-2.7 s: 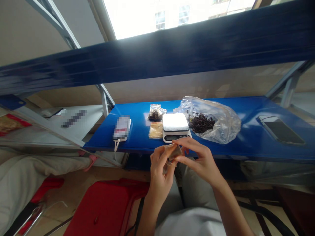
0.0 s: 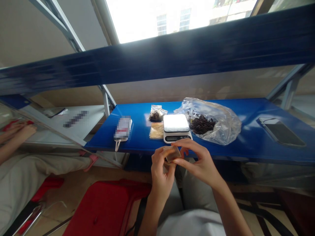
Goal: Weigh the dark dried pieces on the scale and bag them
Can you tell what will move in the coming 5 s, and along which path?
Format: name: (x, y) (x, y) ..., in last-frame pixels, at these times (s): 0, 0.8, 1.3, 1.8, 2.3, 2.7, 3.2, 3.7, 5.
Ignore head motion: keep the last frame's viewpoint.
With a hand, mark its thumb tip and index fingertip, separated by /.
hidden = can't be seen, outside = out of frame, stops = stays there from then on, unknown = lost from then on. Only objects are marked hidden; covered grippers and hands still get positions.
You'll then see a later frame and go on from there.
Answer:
small translucent plastic cup: (173, 155) (175, 152) (174, 156) (174, 156) (175, 154) (177, 153) (175, 151) (174, 154) (185, 143)
small clear zip bag: (167, 165) (166, 163) (168, 166) (168, 166) (167, 166) (168, 165) (166, 163) (167, 166) (167, 158)
left hand: (176, 159)/(174, 151) (173, 160)/(168, 153) (176, 160)/(175, 150) (177, 162)/(173, 153) (175, 161)/(168, 157) (177, 161)/(171, 151) (174, 158)/(169, 151) (176, 160)/(176, 150) (170, 153)/(161, 140)
right hand: (174, 160)/(172, 146) (176, 159)/(174, 144) (175, 161)/(172, 148) (176, 162)/(173, 149) (176, 161)/(176, 147) (178, 158)/(176, 145) (176, 157)/(176, 144) (176, 158)/(175, 148) (193, 139)/(181, 136)

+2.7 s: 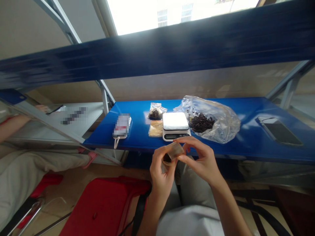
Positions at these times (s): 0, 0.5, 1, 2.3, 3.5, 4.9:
small translucent plastic cup: (176, 151) (174, 148) (173, 151) (184, 141) hidden (198, 137)
small clear zip bag: (167, 162) (165, 161) (166, 164) (166, 156) (170, 170) (158, 163)
left hand: (176, 158)/(170, 149) (173, 156)/(168, 149) (175, 157)/(175, 147) (169, 150)/(160, 138) (179, 161)/(174, 158) (164, 157)/(163, 155)
right hand: (177, 156)/(175, 142) (175, 154)/(175, 141) (175, 155)/(174, 145) (192, 136)/(180, 134) (205, 135)/(202, 127) (193, 138)/(198, 130)

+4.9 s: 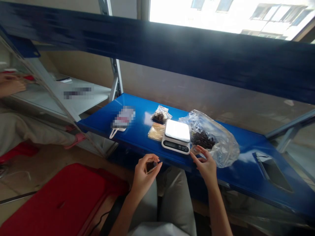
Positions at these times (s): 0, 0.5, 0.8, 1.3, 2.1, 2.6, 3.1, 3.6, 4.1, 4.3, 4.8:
small clear zip bag: (151, 167) (157, 171) (162, 168) (163, 167) (165, 166) (166, 170) (168, 175) (173, 174) (172, 171) (172, 171) (168, 174)
left hand: (159, 163)/(158, 160) (164, 169)/(160, 157) (164, 166)/(167, 158) (173, 161)/(179, 156) (175, 167)/(172, 155) (179, 174)/(175, 160) (177, 172)/(174, 165) (180, 170)/(178, 164) (169, 161)/(169, 163) (168, 162)/(169, 162) (161, 164)/(163, 166)
right hand: (191, 153)/(197, 146) (172, 169)/(170, 166) (162, 174)/(160, 165) (171, 169)/(167, 165) (170, 165)/(162, 166) (165, 169)/(161, 174) (176, 168)/(169, 172) (174, 172)/(167, 174) (181, 165)/(183, 153) (182, 166)/(178, 164) (178, 169)/(176, 172)

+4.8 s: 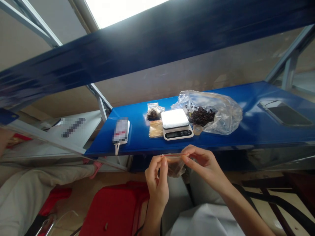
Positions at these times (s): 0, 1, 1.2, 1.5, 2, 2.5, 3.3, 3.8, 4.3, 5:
small clear zip bag: (175, 165) (166, 167) (162, 168) (155, 172) (159, 166) (171, 165) (180, 170) (179, 168) (175, 171) (174, 162)
left hand: (164, 160)/(168, 160) (153, 163)/(156, 163) (150, 167)/(153, 165) (145, 170)/(148, 168) (150, 163)/(151, 161) (162, 162)/(165, 165) (173, 166)/(176, 166) (176, 168)/(178, 170) (165, 163)/(171, 163) (167, 164)/(168, 158)
right hand: (181, 157)/(182, 160) (175, 157)/(174, 160) (172, 158)/(172, 160) (166, 160)/(165, 162) (165, 154)/(164, 157) (175, 158)/(174, 159) (182, 169)/(182, 167) (181, 163)/(181, 165) (177, 169)/(175, 168) (175, 152)/(175, 157)

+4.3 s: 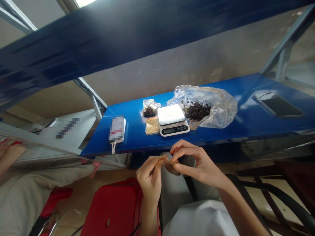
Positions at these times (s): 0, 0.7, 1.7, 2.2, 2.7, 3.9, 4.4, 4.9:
small clear zip bag: (171, 167) (170, 158) (172, 159) (167, 162) (168, 162) hidden (151, 103) (156, 106)
left hand: (161, 159)/(167, 159) (164, 161)/(165, 155) (163, 158)/(166, 151) (155, 156)/(159, 157) (166, 154)/(166, 154) unknown
right hand: (173, 165)/(172, 164) (171, 148)/(172, 153) (170, 150)/(173, 152) (171, 162)/(172, 161) (172, 151)/(178, 158) (190, 123)/(189, 122) stops

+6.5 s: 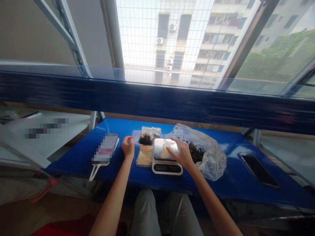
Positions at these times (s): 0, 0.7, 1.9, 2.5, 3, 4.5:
pinch of dark dried pieces: hidden hidden hidden hidden (181, 143) (168, 141)
left hand: (131, 139)/(134, 139) (131, 139)/(134, 140) (132, 138)/(134, 140) (130, 137)/(132, 139) (125, 133)/(129, 135) (127, 133)/(129, 133)
right hand: (169, 148)/(170, 139) (188, 152)/(188, 150) (181, 145)/(179, 145) (180, 143)/(178, 143) (181, 147)/(179, 144) (169, 144)/(166, 141)

